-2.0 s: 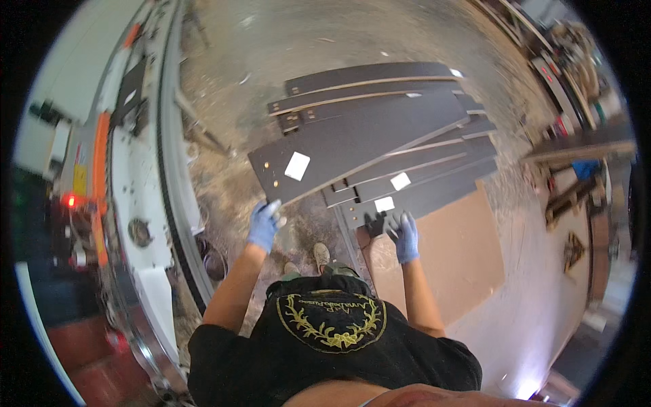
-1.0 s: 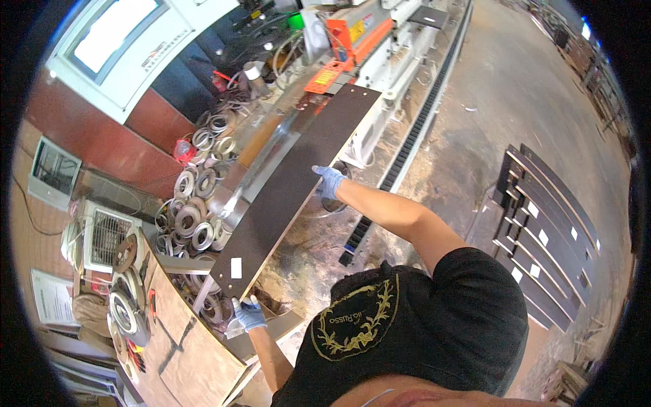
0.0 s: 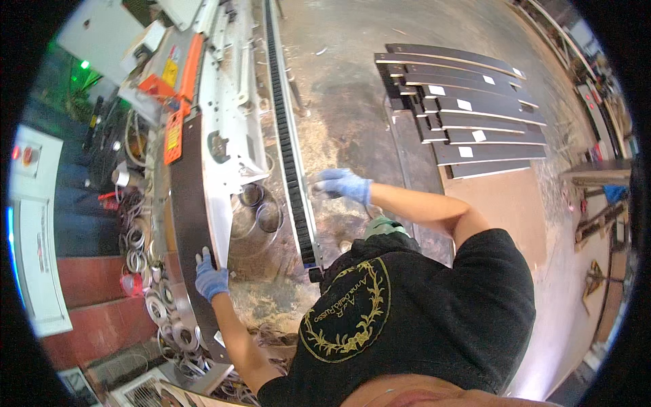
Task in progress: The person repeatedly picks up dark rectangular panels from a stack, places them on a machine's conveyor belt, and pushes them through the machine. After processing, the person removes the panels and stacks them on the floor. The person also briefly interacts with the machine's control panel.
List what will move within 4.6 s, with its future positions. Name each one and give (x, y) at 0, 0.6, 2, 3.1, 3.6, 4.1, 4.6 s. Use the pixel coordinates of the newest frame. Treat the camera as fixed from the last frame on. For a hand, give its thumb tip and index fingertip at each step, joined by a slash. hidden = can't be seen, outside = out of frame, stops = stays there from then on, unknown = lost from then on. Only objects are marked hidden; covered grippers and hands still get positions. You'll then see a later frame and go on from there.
wide dark panel with white label: (189, 219) (197, 165) (197, 101) hidden hidden hidden hidden
narrow dark panel with white label: (476, 107) (486, 104) (375, 115) (188, 216) (177, 200) (173, 180) (174, 173)
left hand: (224, 269)/(204, 248) (218, 208)/(200, 186) (382, 162)/(367, 149) (198, 241)/(203, 231) (204, 254)/(189, 256) (194, 233)/(180, 236) (193, 231)/(180, 234)
right hand: (317, 187)/(313, 184) (444, 123)/(446, 112) (357, 154)/(336, 123) (361, 190)/(348, 173) (356, 188)/(349, 174) (349, 190)/(345, 176) (349, 190)/(345, 177)

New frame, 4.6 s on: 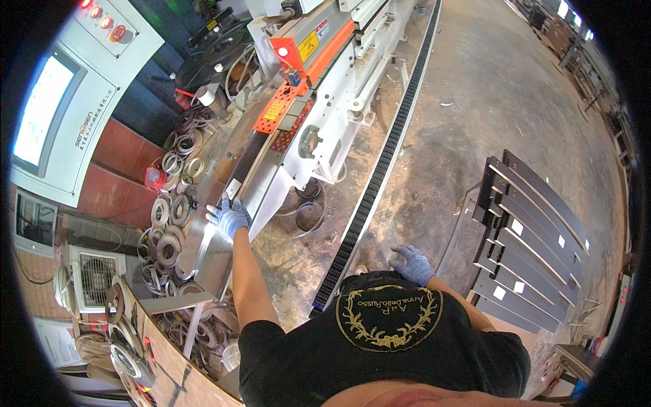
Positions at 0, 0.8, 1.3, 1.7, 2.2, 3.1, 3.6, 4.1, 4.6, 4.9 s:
narrow dark panel with white label: (251, 152) (267, 127) (311, 110) hidden hidden hidden hidden hidden hidden hidden
narrow dark panel with white label: (534, 246) (534, 246) (556, 248) (560, 256) (405, 201) (243, 183) (240, 177) (243, 169) (257, 152) (274, 136)
left hand: (237, 201)/(224, 195) (243, 169)/(230, 167) (361, 213)/(349, 189) (414, 248)/(413, 235) (269, 249)/(280, 243) (227, 242)/(207, 236) (225, 231)/(208, 231) (228, 222)/(210, 222) (237, 197)/(221, 199) (249, 175)/(227, 171)
right hand: (391, 263)/(395, 249) (422, 261)/(431, 251) (505, 235)/(511, 219) (450, 259)/(455, 240) (445, 250)/(455, 233) (409, 258)/(415, 242) (404, 257)/(411, 244) (407, 255)/(413, 243) (419, 255)/(426, 243) (461, 256)/(474, 245)

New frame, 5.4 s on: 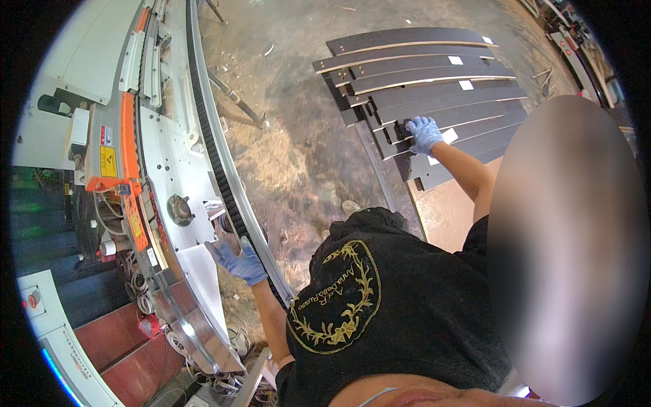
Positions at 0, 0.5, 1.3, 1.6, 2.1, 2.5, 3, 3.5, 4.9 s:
narrow dark panel: (458, 117) (459, 116) (404, 147) (298, 181) (182, 294) (167, 281) (162, 278) (149, 241) hidden
long thin dark strip with white label: hidden hidden hidden hidden hidden hidden hidden (423, 109) (322, 196)
left hand: (238, 237)/(215, 234) (257, 225)/(241, 218) (321, 212)/(313, 196) (253, 261)/(262, 252) (220, 346)/(222, 339) (205, 316)/(191, 324) (193, 307)/(184, 317) (168, 269)/(160, 280) (212, 269)/(214, 242)
right hand: (412, 148)/(408, 124) (413, 148)/(407, 125) (352, 198)/(337, 173) (315, 224)/(299, 201) (323, 210)/(308, 189) (322, 218)/(312, 194) (324, 218)/(316, 196) (359, 193)/(359, 170) (382, 169)/(370, 159)

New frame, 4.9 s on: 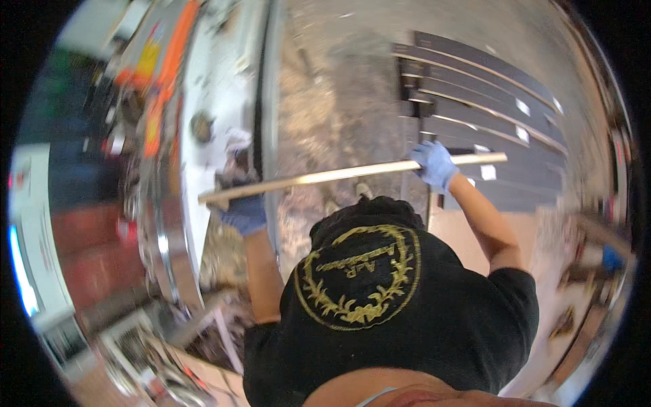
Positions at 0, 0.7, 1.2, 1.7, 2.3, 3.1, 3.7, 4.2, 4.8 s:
long thin dark strip with white label: (351, 173) (206, 237) (177, 256) (164, 256) (162, 228) (160, 170) (160, 170) hidden hidden
narrow dark panel with white label: (499, 174) (499, 174) (499, 174) (499, 174) (499, 174) (499, 156) (494, 158) (336, 169) (188, 212)
left hand: (211, 201)/(223, 175) (191, 280)/(193, 266) (185, 299)/(185, 283) (183, 239)/(168, 234) (175, 220)/(162, 214) (212, 165)/(193, 153) (293, 180)/(283, 165) (288, 178)/(295, 170) (207, 299)/(211, 290)
right hand: (415, 171)/(408, 157) (331, 170)/(318, 154) (340, 185)/(330, 168) (335, 194)/(327, 176) (333, 199)/(334, 180) (429, 160)/(431, 145) (430, 160)/(433, 148) (367, 174)/(370, 152) (342, 182)/(337, 161)

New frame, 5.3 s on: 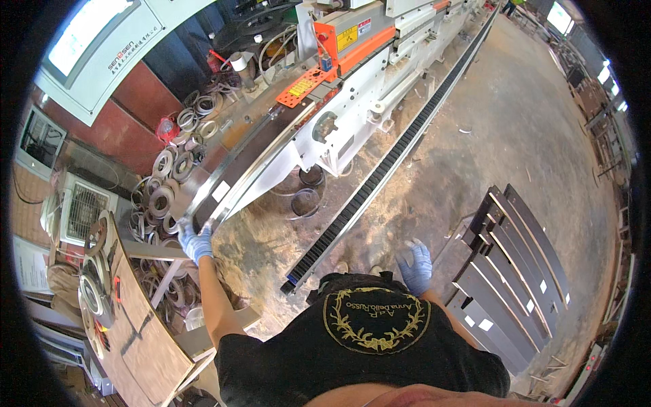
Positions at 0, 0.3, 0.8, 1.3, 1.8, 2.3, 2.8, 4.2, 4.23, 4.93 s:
narrow dark panel with white label: (242, 163) (241, 154) (240, 147) (244, 145) (248, 140) (262, 129) (317, 109) hidden hidden hidden
long thin dark strip: hidden hidden hidden hidden hidden hidden (508, 309) (429, 263) (417, 258) (244, 197)
left hand: (206, 225)/(187, 218) (212, 213)/(197, 207) (218, 197)/(202, 196) (217, 198)/(201, 196) (218, 196)/(202, 194) (225, 185)/(207, 183) (255, 146)/(238, 139) (373, 246)/(376, 212) (375, 255)/(383, 221) (237, 219)/(220, 200)
right hand: (399, 258)/(409, 243) (395, 260)/(406, 246) (394, 258)/(404, 245) (395, 258)/(406, 245) (395, 257)/(405, 245) (397, 258)/(409, 247) (433, 276)/(443, 274) (402, 267)/(402, 245) (395, 263)/(393, 240) (393, 264)/(404, 246)

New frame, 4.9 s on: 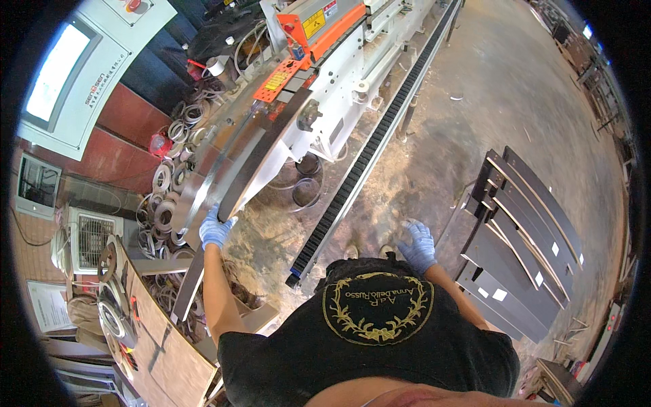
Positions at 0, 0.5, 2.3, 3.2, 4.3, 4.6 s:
long thin dark strip: (230, 198) (211, 162) (367, 85) (367, 85) hidden hidden
long thin dark strip: (529, 241) (529, 241) (536, 242) (478, 243) (224, 209) (206, 189)
left hand: (235, 220)/(217, 203) (229, 170)/(219, 160) (296, 146)/(291, 132) (351, 196)/(355, 194) (226, 233)/(211, 218) (216, 207)/(206, 194)
right hand: (396, 242)/(405, 223) (392, 246)/(402, 231) (481, 216)/(489, 200) (443, 249)/(450, 224) (384, 241)/(389, 221) (377, 241)/(386, 223)

